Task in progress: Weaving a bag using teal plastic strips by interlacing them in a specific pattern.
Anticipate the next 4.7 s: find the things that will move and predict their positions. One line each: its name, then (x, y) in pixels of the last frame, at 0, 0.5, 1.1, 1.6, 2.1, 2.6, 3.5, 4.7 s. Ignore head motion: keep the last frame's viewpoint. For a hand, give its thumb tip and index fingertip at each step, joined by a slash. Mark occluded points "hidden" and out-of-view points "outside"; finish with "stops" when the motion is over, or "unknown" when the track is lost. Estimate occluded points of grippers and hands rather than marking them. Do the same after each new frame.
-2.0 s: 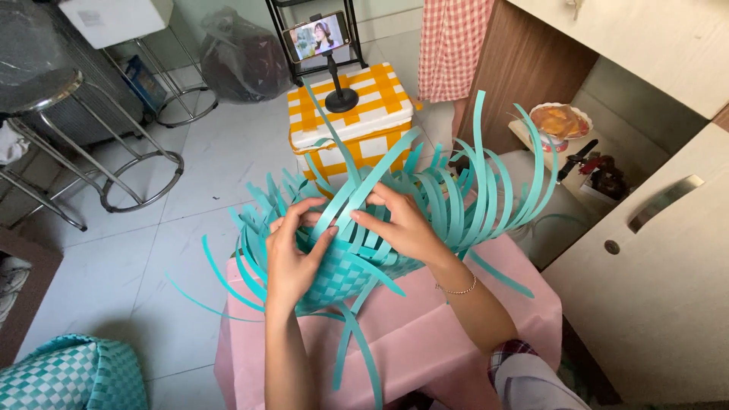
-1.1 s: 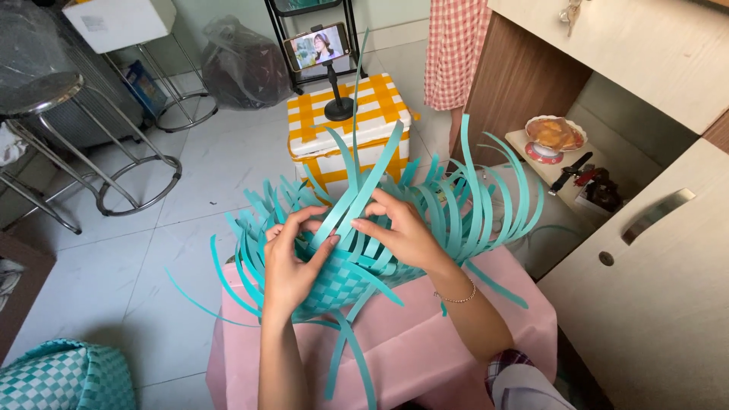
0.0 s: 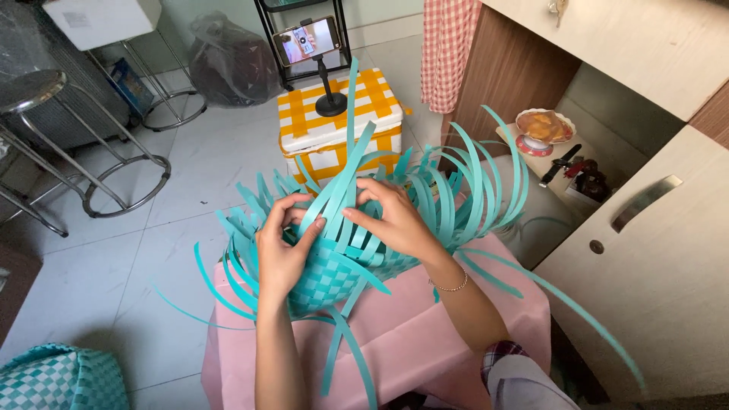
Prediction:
partly woven teal bag with loose strip ends: (360, 243) (363, 240) (353, 242) (348, 249) (344, 241) stops
left hand: (321, 219)/(310, 196) (329, 223)/(316, 199) (307, 209)/(287, 189) (336, 229)/(324, 194) (301, 208)/(285, 192) (293, 206)/(278, 193) (299, 205)/(286, 193) (302, 203)/(291, 191)
right hand: (341, 212)/(349, 190) (345, 214)/(349, 195) (347, 222)/(339, 204) (355, 217)/(350, 200) (358, 219)/(349, 203) (356, 230)/(347, 215) (357, 222)/(354, 202) (367, 204)/(360, 191)

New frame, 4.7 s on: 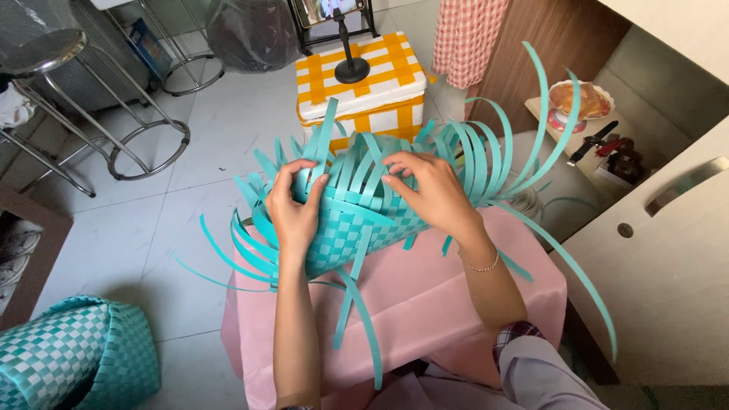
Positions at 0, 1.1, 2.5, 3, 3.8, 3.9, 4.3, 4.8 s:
partly woven teal bag with loose strip ends: (367, 211) (369, 212) (370, 214) (366, 216) (357, 221) stops
left hand: (323, 174)/(311, 161) (355, 181)/(353, 173) (369, 198)/(362, 198) (361, 195)/(355, 196) (367, 212)/(368, 206) (371, 225)/(372, 219) (382, 233)/(378, 227) (385, 202)/(359, 203)
right hand: (390, 178)/(384, 164) (372, 186)/(374, 172) (386, 183)/(384, 174) (375, 183)/(379, 172) (371, 190)/(375, 194) (372, 191)/(371, 192) (373, 203)/(372, 202) (366, 183)/(369, 178)

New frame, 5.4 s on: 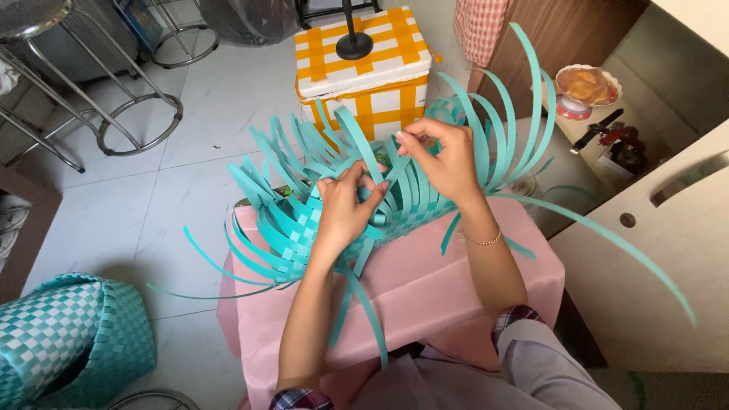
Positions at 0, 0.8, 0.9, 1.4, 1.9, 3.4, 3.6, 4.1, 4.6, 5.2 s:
left hand: (388, 185)/(374, 183) (372, 174)/(362, 154) (368, 174)/(357, 152) (372, 178)/(368, 181) (369, 176)/(363, 186) (344, 166)/(336, 171) (341, 166)/(318, 154) (350, 164)/(312, 133) (372, 172)/(365, 155) (367, 174)/(366, 170)
right hand: (398, 135)/(396, 146) (393, 163)/(384, 156) (392, 168)/(387, 157) (380, 187)/(391, 176) (377, 180)/(388, 171) (376, 157)/(371, 131) (378, 153)/(375, 126) (380, 155)/(376, 125) (379, 155)/(373, 131) (378, 161)/(375, 151)

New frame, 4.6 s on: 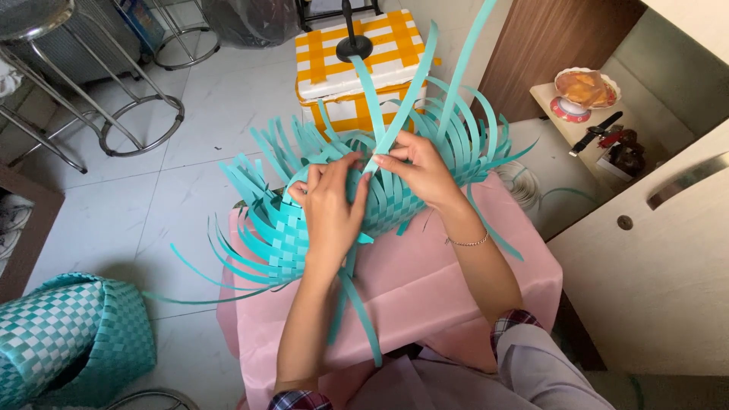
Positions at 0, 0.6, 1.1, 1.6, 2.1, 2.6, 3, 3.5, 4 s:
partly woven teal bag with loose strip ends: (364, 202) (362, 204) (362, 204) (363, 203) (361, 200) (366, 198) (376, 193) (375, 208) (366, 201)
left hand: (368, 174)/(361, 157) (364, 176)/(363, 172) (347, 173)/(346, 164) (357, 175)/(364, 174) (366, 185)/(370, 165) (381, 202)/(393, 181) (321, 257)/(334, 239) (392, 218)/(399, 177) (361, 200)/(345, 151)
right hand: (376, 157)/(370, 133) (374, 163)/(371, 153) (385, 155)/(382, 164) (376, 149)/(374, 158) (381, 144)/(380, 154) (388, 146)/(385, 156) (411, 172)/(409, 183) (409, 179)/(402, 189) (409, 195)/(401, 189)

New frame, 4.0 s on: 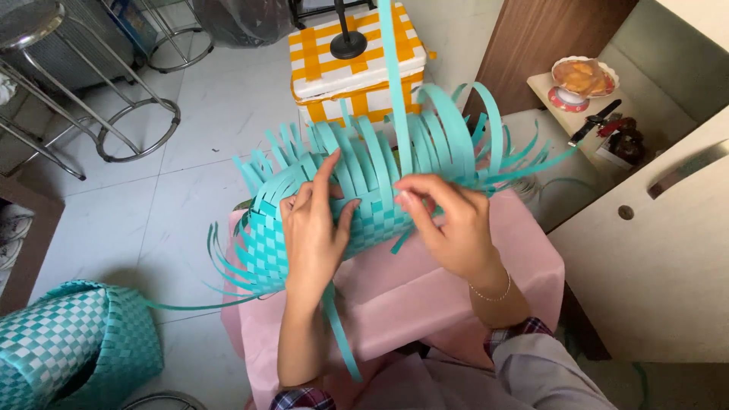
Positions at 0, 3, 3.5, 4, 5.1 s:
partly woven teal bag with loose strip ends: (359, 205) (357, 221) stops
left hand: (355, 203)/(336, 154) (367, 202)/(368, 167) (362, 202)/(364, 170) (358, 199)/(361, 168) (361, 205)/(366, 183)

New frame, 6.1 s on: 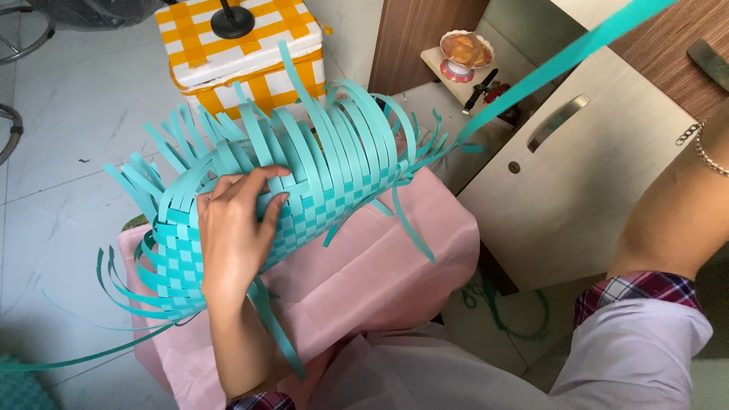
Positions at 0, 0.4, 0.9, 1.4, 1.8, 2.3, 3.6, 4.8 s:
partly woven teal bag with loose strip ends: (279, 208) (277, 208) (279, 207) (266, 207) (262, 202) (251, 200) (217, 210) (223, 211)
long teal plastic strip: (544, 177) (515, 183) (482, 189) (481, 297) (460, 298) stops
left hand: (282, 198)/(286, 175) (280, 196)/(284, 173) (283, 200)/(288, 178) (265, 204)/(264, 180) (258, 198)/(252, 168) (238, 197)/(230, 167) (217, 201)/(201, 196) (239, 192)/(199, 173)

